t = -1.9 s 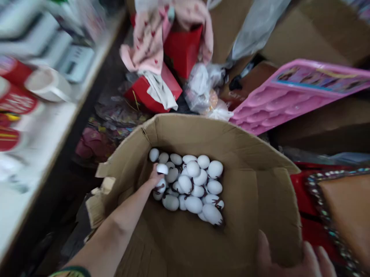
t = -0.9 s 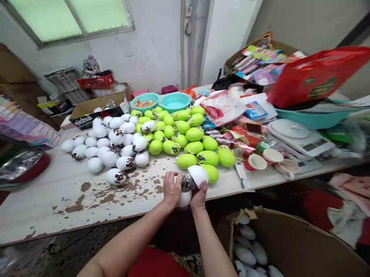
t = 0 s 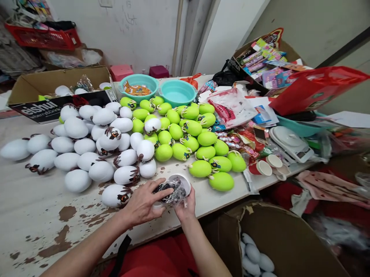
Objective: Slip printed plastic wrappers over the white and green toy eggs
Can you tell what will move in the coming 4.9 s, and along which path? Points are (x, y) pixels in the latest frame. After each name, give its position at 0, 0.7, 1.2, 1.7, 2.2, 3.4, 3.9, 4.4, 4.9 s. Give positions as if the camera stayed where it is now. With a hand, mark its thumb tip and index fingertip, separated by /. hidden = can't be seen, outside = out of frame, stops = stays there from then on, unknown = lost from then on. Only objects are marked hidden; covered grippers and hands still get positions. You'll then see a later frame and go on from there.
plain white egg half with a foil packet inside: (178, 189) (176, 193) (175, 197) (174, 201) (186, 191) (201, 200) (199, 202) (198, 203) (194, 211)
white egg half with brown claw decoration: (158, 203) (161, 209) (163, 212) (162, 203) (163, 187) (174, 185) (188, 197) (183, 203) (177, 210)
left hand: (160, 207)/(173, 191) (174, 212)/(175, 187) (164, 211)/(158, 200) (167, 210)/(165, 190) (166, 192)/(163, 180) (180, 190)/(178, 176) (195, 203)/(194, 188) (191, 218)/(191, 193) (187, 207)/(178, 193)
right hand: (188, 182)/(178, 179) (175, 200)/(176, 182) (174, 197)/(176, 188) (171, 198)/(170, 187) (189, 195)/(188, 182) (200, 200)/(200, 190) (201, 202)/(192, 187) (192, 219)/(190, 188) (188, 238)/(190, 192)

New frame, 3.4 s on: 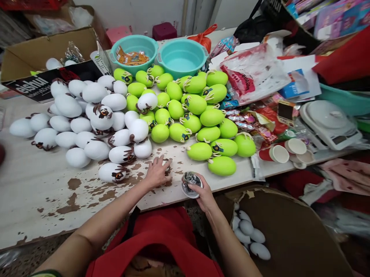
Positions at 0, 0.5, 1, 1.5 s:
plain white egg half with a foil packet inside: (192, 185) (185, 188) (180, 191) (170, 200)
white egg half with brown claw decoration: (166, 167) (173, 183) (164, 189) (152, 197)
left hand: (172, 172)/(171, 159) (179, 189)/(181, 173) (169, 205)/(173, 180) (158, 197)/(158, 179)
right hand: (190, 185)/(193, 174) (186, 189)/(182, 172) (171, 206)/(177, 173) (158, 227)/(174, 179)

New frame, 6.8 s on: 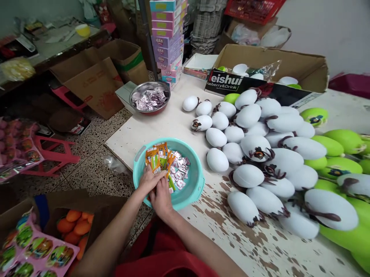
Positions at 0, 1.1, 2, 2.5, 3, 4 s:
stack of green and orange printed wrappers: (162, 163) (162, 175) (163, 174) (160, 174) (166, 175) (192, 181)
bunch of orange printed wrappers: (154, 158) (151, 165) (152, 159) (152, 158) (150, 168) (164, 171)
left hand: (161, 170)/(153, 163) (154, 168)/(152, 167) (159, 171)/(155, 163) (159, 171)/(152, 161) (149, 169)/(146, 161) (166, 166)/(163, 163)
right hand: (153, 189)/(154, 174) (168, 170)/(165, 166) (162, 180)/(169, 174) (161, 179)/(167, 174) (164, 172)/(167, 171) (198, 184)/(192, 180)

